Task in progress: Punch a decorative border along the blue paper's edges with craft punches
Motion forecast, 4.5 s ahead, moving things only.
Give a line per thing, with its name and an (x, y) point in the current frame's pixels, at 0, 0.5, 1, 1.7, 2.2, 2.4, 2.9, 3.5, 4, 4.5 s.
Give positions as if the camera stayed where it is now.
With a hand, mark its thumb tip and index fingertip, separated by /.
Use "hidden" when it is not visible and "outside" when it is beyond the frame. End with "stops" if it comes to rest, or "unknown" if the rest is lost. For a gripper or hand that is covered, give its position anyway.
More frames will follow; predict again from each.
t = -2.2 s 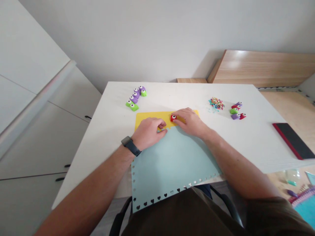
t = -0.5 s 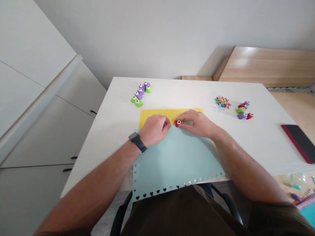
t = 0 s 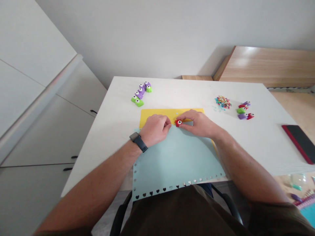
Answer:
left hand: (170, 125)/(169, 126) (170, 124)/(169, 126) (170, 125)/(169, 127) (170, 125)/(169, 127) (170, 125)/(169, 127) (170, 125)/(169, 127) (170, 125)/(169, 127) (170, 125)/(169, 126) (169, 124)/(169, 125) (175, 114)/(173, 118)
right hand: (181, 125)/(176, 122) (187, 118)/(176, 115) (209, 111)/(203, 109) (218, 107)/(220, 108) (185, 118)/(182, 116) (179, 124)/(176, 123) (179, 124)/(176, 124) (180, 126)/(177, 123) (181, 125)/(177, 124) (184, 127)/(178, 127)

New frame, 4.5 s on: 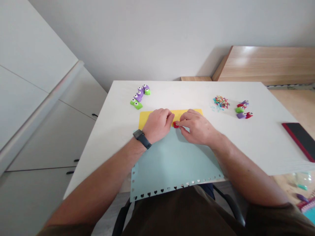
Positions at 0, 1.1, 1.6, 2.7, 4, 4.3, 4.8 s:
left hand: (173, 115)/(171, 120) (181, 118)/(178, 121) (181, 117)/(178, 120) (170, 120)/(172, 119) (172, 128)/(171, 126) stops
right hand: (182, 128)/(176, 128) (180, 129)/(179, 133) (180, 129)/(181, 133) (180, 126)/(176, 125) (178, 125)/(174, 121) stops

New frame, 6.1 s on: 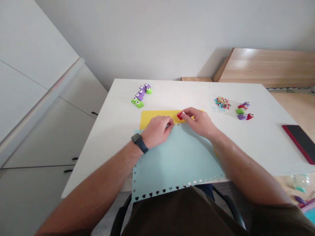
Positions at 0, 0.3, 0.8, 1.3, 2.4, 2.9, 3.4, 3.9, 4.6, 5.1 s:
red craft punch with eye button: (181, 115) (183, 115) (187, 114) (186, 115) (181, 116) (184, 114) (191, 118) (190, 124) (190, 124) (192, 121)
left hand: (172, 125)/(172, 127) (172, 126)/(173, 126) (173, 127)/(173, 127) (172, 127)/(173, 127) (172, 128)/(173, 127) (172, 127)/(175, 127) (176, 130)/(176, 131) stops
right hand: (182, 115)/(181, 116) (184, 109)/(183, 116) (189, 108)/(187, 117) (188, 108)/(186, 116) (184, 113)/(181, 115) (184, 111)/(185, 113) (184, 117)/(184, 121) (184, 127)/(184, 129) (183, 127)/(184, 131) (185, 123)/(187, 127)

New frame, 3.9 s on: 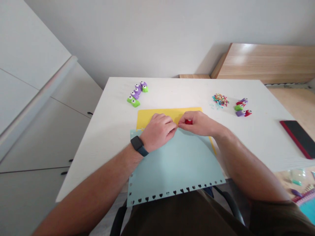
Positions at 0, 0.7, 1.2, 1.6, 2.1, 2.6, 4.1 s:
red craft punch with eye button: (188, 122) (187, 122) (189, 119) (213, 103) (223, 101) (224, 100) (180, 120)
right hand: (181, 125)/(181, 128) (180, 126)/(181, 129) (182, 121)/(184, 125) (208, 105)/(207, 107) (220, 104)/(219, 104) (221, 100)/(221, 100) (179, 122)/(175, 118)

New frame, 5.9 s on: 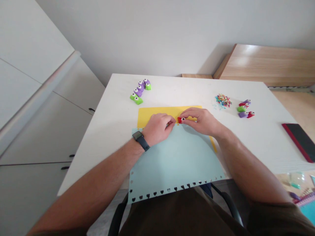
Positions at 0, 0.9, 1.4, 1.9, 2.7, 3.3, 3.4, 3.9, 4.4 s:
left hand: (174, 124)/(175, 125) (174, 123)/(175, 125) (174, 123)/(175, 125) (173, 124)/(174, 125) (172, 124)/(174, 125) (173, 124)/(174, 125) (173, 124)/(174, 124) (173, 120)/(177, 117) (176, 126)/(185, 120)

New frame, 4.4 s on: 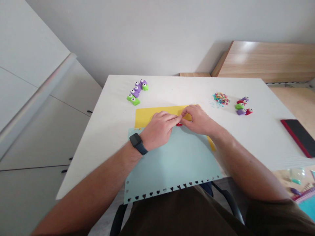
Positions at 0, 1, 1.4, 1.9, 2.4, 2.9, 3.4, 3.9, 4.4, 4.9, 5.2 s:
light blue paper sheet with punched border: (169, 155) (169, 155) (169, 155) (169, 155) (169, 155) (170, 156) (175, 158) stops
left hand: (173, 125)/(183, 120) (170, 126)/(182, 121) (171, 127)/(182, 120) (171, 128)/(181, 120) (174, 128)/(184, 119) (172, 127)/(178, 110) (171, 126)/(176, 114) (170, 124)/(175, 116) stops
right hand: (179, 119)/(182, 118) (178, 119)/(183, 120) (178, 119)/(182, 120) (179, 119)/(181, 120) (180, 118)/(182, 121) (180, 123)/(179, 119) (180, 122)/(175, 122) (180, 121)/(175, 119) stops

